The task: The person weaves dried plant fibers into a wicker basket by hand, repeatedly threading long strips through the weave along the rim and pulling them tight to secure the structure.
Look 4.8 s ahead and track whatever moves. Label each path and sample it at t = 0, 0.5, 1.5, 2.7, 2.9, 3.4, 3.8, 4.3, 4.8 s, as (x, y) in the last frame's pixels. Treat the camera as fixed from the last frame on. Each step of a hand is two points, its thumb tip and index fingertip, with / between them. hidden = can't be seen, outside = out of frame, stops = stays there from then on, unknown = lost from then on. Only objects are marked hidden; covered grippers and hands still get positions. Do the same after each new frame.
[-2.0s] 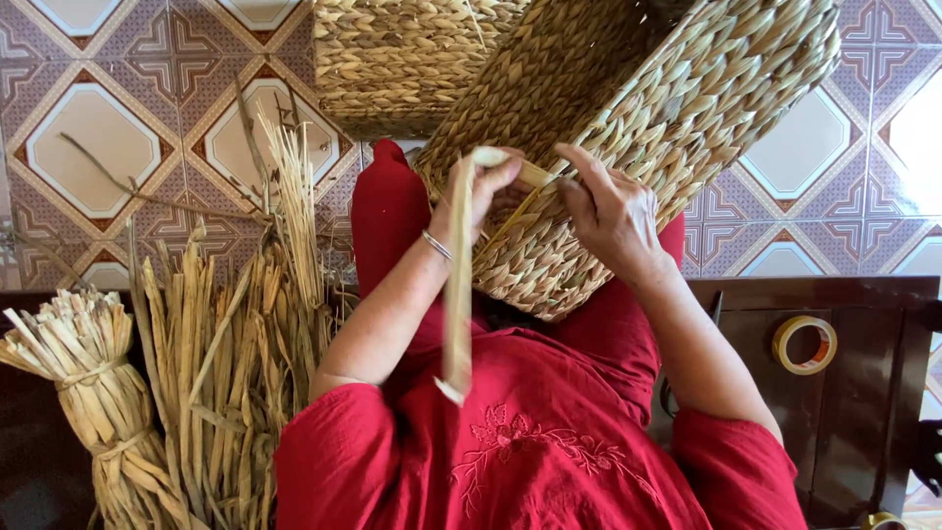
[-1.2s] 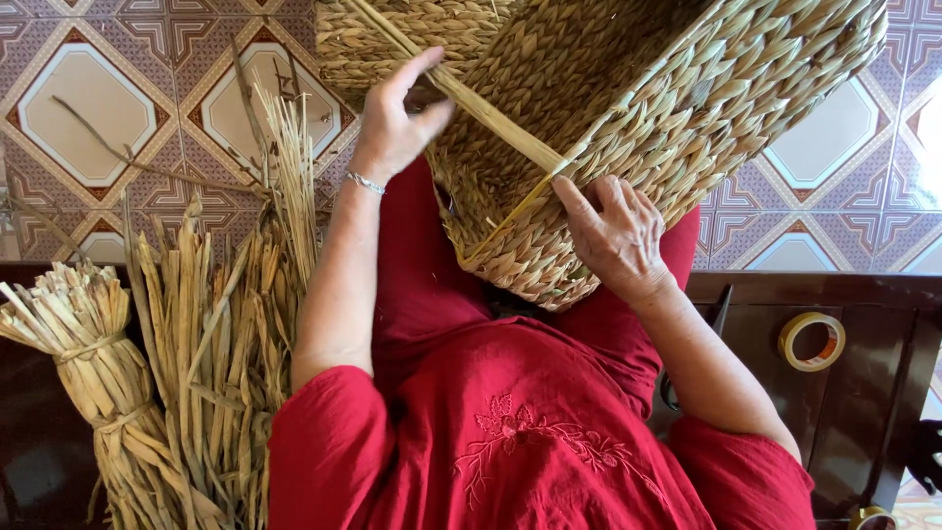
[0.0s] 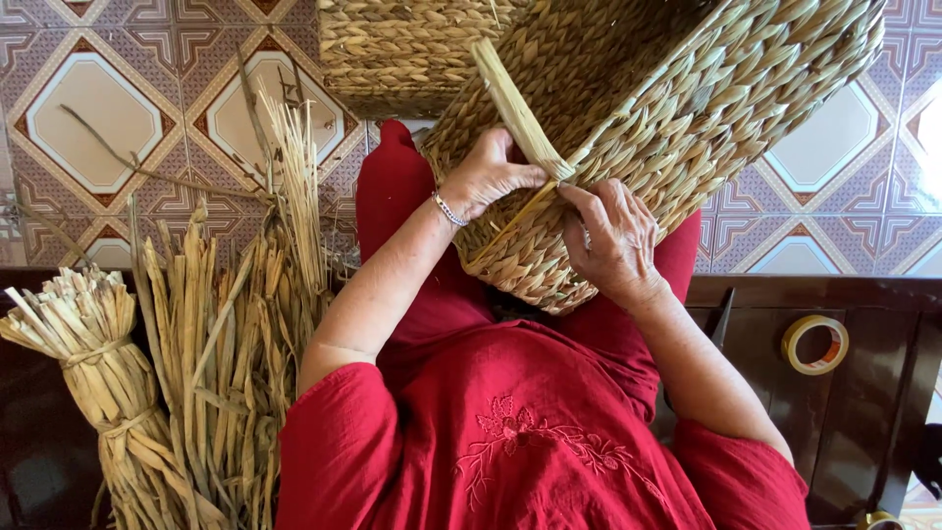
long dried fiber strip: (512, 106) (500, 127) (558, 220) (565, 273) (577, 278) (659, 256) (551, 279) (412, 158) (418, 131)
left hand: (547, 173)/(543, 153) (540, 171)/(541, 161) (535, 174)/(536, 154) (541, 201)/(543, 172) (546, 203)/(544, 160) (552, 187)/(550, 172) (558, 216)/(556, 181) (464, 158)/(477, 155) (398, 118)/(372, 82)
right hand: (575, 213)/(568, 184) (562, 196)/(568, 192) (611, 310)/(612, 319) (553, 256)/(565, 277) (573, 267)/(574, 291) (654, 210)/(642, 254) (554, 291)/(560, 298) (551, 158)/(564, 149) (565, 197)/(544, 184)

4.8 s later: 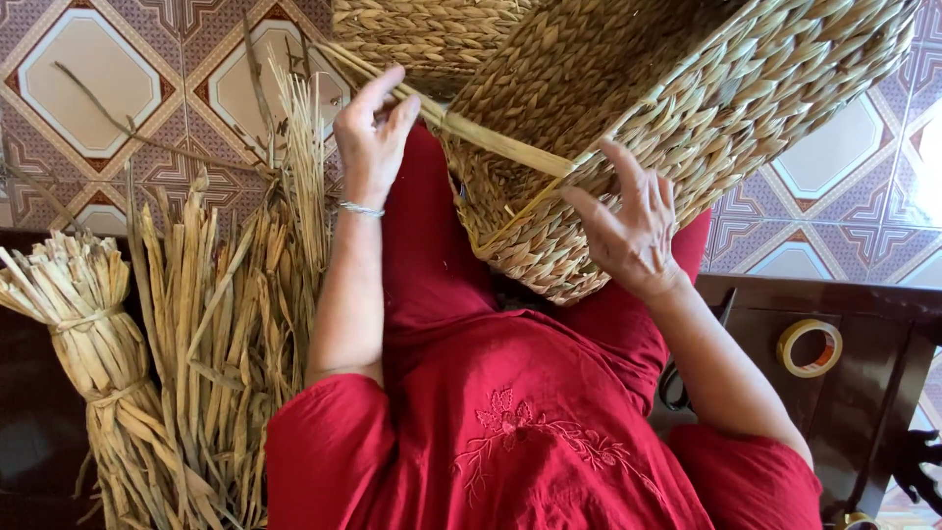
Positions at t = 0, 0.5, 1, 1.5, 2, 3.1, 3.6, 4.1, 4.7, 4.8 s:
long dried fiber strip: (439, 116) (483, 135) (505, 117) (513, 123) (589, 275) (570, 270) (455, 167) (450, 114) (499, 148) (499, 145)
left hand: (419, 101)/(394, 61) (454, 100)/(486, 134) (550, 178)/(552, 154) (549, 183)/(556, 166) (549, 196)/(553, 168) (554, 199)/(547, 190) (482, 157)/(478, 142) (436, 125)/(413, 79) (525, 174)/(521, 151) (528, 175)/(516, 144)
right hand: (589, 193)/(570, 179) (595, 202)/(566, 185) (572, 203)/(573, 183) (567, 199)/(578, 195) (639, 352)/(644, 344) (560, 268)/(571, 283) (564, 220)/(567, 204) (582, 217)/(557, 190) stops

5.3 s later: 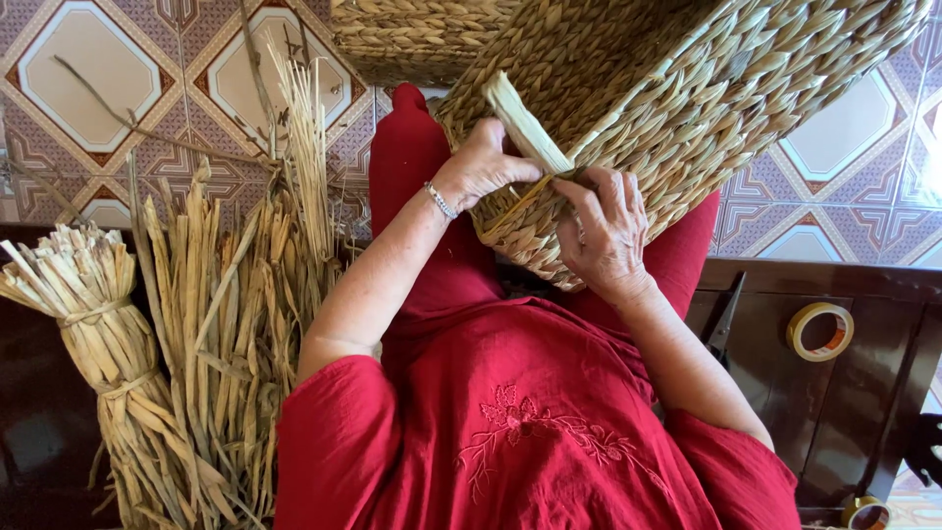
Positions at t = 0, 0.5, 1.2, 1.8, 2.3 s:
long dried fiber strip: (523, 122) (523, 139) (576, 266) (558, 252) (551, 259)
left hand: (537, 174)/(535, 146) (543, 195)/(548, 165) (557, 182)/(551, 185) (555, 174)/(543, 172) (544, 233)/(542, 173)
right hand: (572, 213)/(562, 181) (559, 211)/(570, 215) (610, 346)/(613, 334) (549, 250)/(563, 266) (538, 282)/(556, 290)

